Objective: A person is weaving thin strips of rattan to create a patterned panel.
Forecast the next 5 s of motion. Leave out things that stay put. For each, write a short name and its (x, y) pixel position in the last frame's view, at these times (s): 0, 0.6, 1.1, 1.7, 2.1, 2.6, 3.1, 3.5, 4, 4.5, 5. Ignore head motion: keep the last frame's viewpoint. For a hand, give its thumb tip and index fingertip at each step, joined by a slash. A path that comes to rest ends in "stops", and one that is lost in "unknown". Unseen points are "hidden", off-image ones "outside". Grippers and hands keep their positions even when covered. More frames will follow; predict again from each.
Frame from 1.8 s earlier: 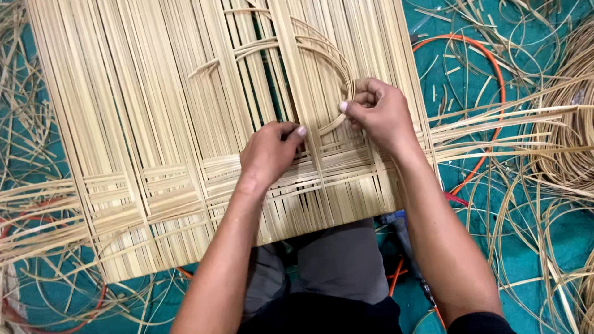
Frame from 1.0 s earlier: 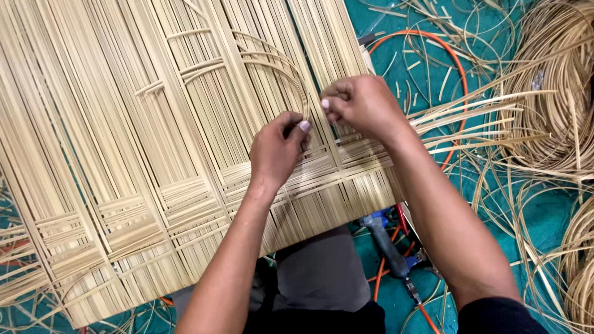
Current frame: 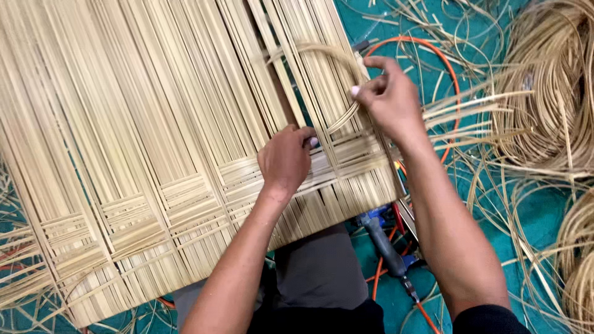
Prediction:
woven rattan panel: (181, 130) (181, 130) (181, 130) (181, 130) (181, 130) (181, 130) (181, 130) (181, 130) (193, 135) stops
bunch of thin rattan strips: (356, 100) (354, 109) (349, 104) (360, 94) (378, 106) (259, 151) (224, 175) (219, 180) (227, 199) (227, 199) hidden
left hand: (310, 138)/(317, 139) (354, 118)/(355, 113) (348, 112)/(351, 112) (353, 114)/(356, 101) (358, 122)/(366, 116) (141, 202)/(147, 188) (24, 261)/(29, 255) (8, 244)/(7, 229) (8, 224)/(44, 232) (87, 224)/(44, 207) (227, 230)/(205, 198)
right hand: (352, 93)/(361, 62) (368, 104)/(368, 83) (364, 99)/(373, 94) (356, 90)/(360, 96) (383, 103)/(378, 101) (386, 113)/(387, 115) (391, 119)/(390, 123) (392, 111)/(401, 91) (347, 104)/(371, 106) (314, 164)/(320, 130) (312, 219)/(315, 185)

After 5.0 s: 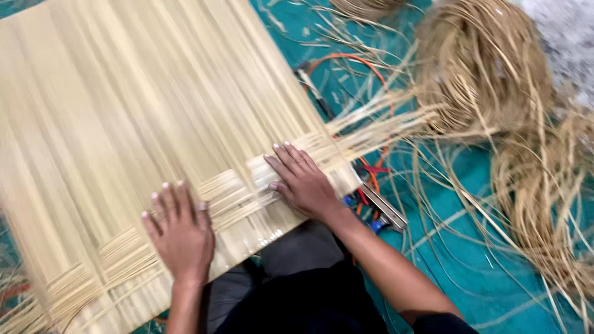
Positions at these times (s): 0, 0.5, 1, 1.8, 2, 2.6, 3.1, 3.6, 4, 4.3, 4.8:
bunch of thin rattan strips: hidden (447, 202) (434, 213) (363, 195) (359, 192) (350, 191) (340, 184) (355, 186) (253, 189) (49, 260) (82, 291)
left hand: (203, 204)/(182, 183) (310, 191)/(305, 169) (321, 191)/(321, 173) (357, 186)/(359, 183) (350, 178)/(354, 178) (357, 183)/(360, 194) (348, 174)/(350, 185) (366, 180)/(361, 180) (242, 172)/(245, 163) outside (51, 283)/(16, 281)
right hand: (273, 186)/(270, 158) (439, 208)/(445, 200) (434, 209)/(433, 208) (361, 201)/(358, 200) (367, 195)/(363, 194) (380, 198)/(375, 200) (403, 202)/(409, 197) (394, 194)/(392, 191) (290, 239)/(286, 219) (278, 224)/(272, 219) (124, 297)/(137, 311)

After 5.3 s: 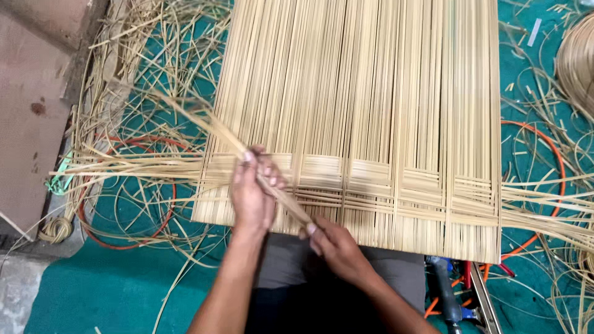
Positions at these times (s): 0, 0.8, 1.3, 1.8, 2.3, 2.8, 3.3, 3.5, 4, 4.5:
bunch of thin rattan strips: (265, 181) (283, 185) (285, 180) (287, 167) (287, 141) (299, 127) (298, 121) (292, 125) (265, 127) (232, 149)
left hand: (256, 156)/(264, 152) (266, 160)/(277, 160) (263, 155)/(279, 154) (282, 157)/(296, 151) (279, 130)/(292, 126) (312, 132)/(323, 125) (315, 155)/(324, 142) (301, 157)/(305, 167) (261, 165)/(269, 164) (237, 173)/(244, 170)
right hand: (306, 227)/(302, 239) (332, 222)/(325, 217) (329, 221)/(329, 221) (314, 192)/(318, 191) (312, 156)/(311, 159) (322, 142)/(324, 146) (293, 136)/(297, 116) (288, 138)/(287, 115) (258, 136)/(258, 125) (227, 159)/(228, 148)

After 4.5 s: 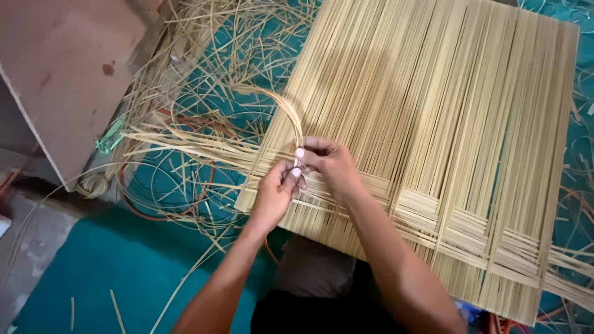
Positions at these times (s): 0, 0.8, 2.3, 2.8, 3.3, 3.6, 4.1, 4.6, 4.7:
bunch of thin rattan strips: (299, 147) (296, 155) (251, 109) (265, 104) (265, 105) (272, 104) (284, 108) (272, 103) (272, 101)
left hand: (297, 171)/(303, 169) (292, 169)/(292, 171) (253, 117)/(260, 118) (264, 110)/(268, 113) (265, 109)/(268, 112) (270, 108)/(273, 113) (279, 115)/(280, 120) (271, 107)/(273, 112) (270, 107)/(272, 112)
right hand: (294, 155)/(296, 145) (304, 150)/(307, 151) (289, 131)/(280, 127) (291, 127)/(280, 122) (287, 127)/(281, 124) (286, 126)/(279, 126) (286, 126)/(282, 128) (289, 121)/(282, 120) (291, 117)/(284, 117)

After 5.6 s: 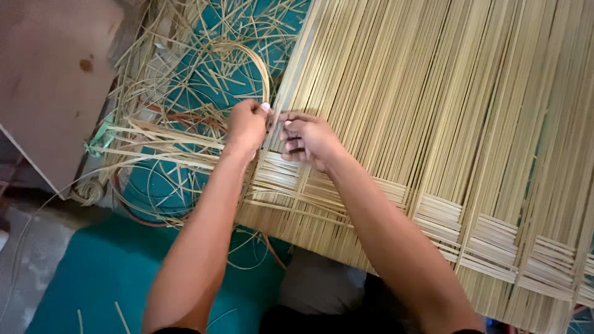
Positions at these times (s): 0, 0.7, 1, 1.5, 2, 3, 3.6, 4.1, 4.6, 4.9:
bunch of thin rattan strips: (266, 100) (261, 101) (264, 105) (260, 101) (273, 97) (290, 111) (343, 112) (326, 121) (324, 114) (319, 113)
left hand: (265, 105)/(269, 113) (261, 108)/(265, 116) (262, 111)/(267, 118) (260, 107)/(267, 112) (267, 106)/(272, 107) (273, 116)/(281, 109) (263, 131)/(264, 124) (253, 119)/(262, 115) (309, 140)/(309, 135) (308, 134)/(308, 127)
right hand: (285, 125)/(279, 120) (285, 128)/(278, 125) (281, 126)/(275, 124) (286, 122)/(281, 121) (285, 85)/(284, 92) (294, 100)/(309, 85) (335, 106)/(340, 103) (322, 116)/(331, 108) (322, 103)/(332, 97) (337, 113)/(335, 110)

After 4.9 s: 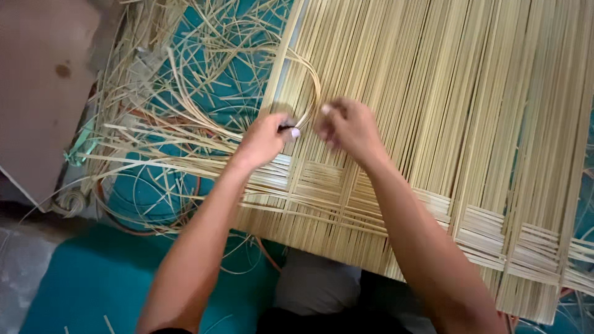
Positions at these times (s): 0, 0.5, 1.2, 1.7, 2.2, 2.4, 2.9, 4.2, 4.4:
bunch of thin rattan strips: (306, 113) (302, 114) (302, 110) (309, 115) (367, 128) (370, 130) (370, 142) (352, 131) (356, 136)
left hand: (296, 134)/(296, 128) (292, 129)/(296, 126) (295, 125)/(293, 121) (295, 141)/(301, 139) (291, 147)/(298, 145) (293, 139)/(298, 131) (368, 10)/(369, 19) (337, 143)/(343, 133) (282, 120)/(290, 116)
right hand: (324, 113)/(322, 109) (315, 126)/(320, 118) (312, 105)/(312, 104) (309, 119)/(318, 102) (364, 119)/(376, 109) (363, 128)/(364, 122) (361, 143)/(356, 139) (346, 125)/(351, 123) (348, 131)/(353, 128)

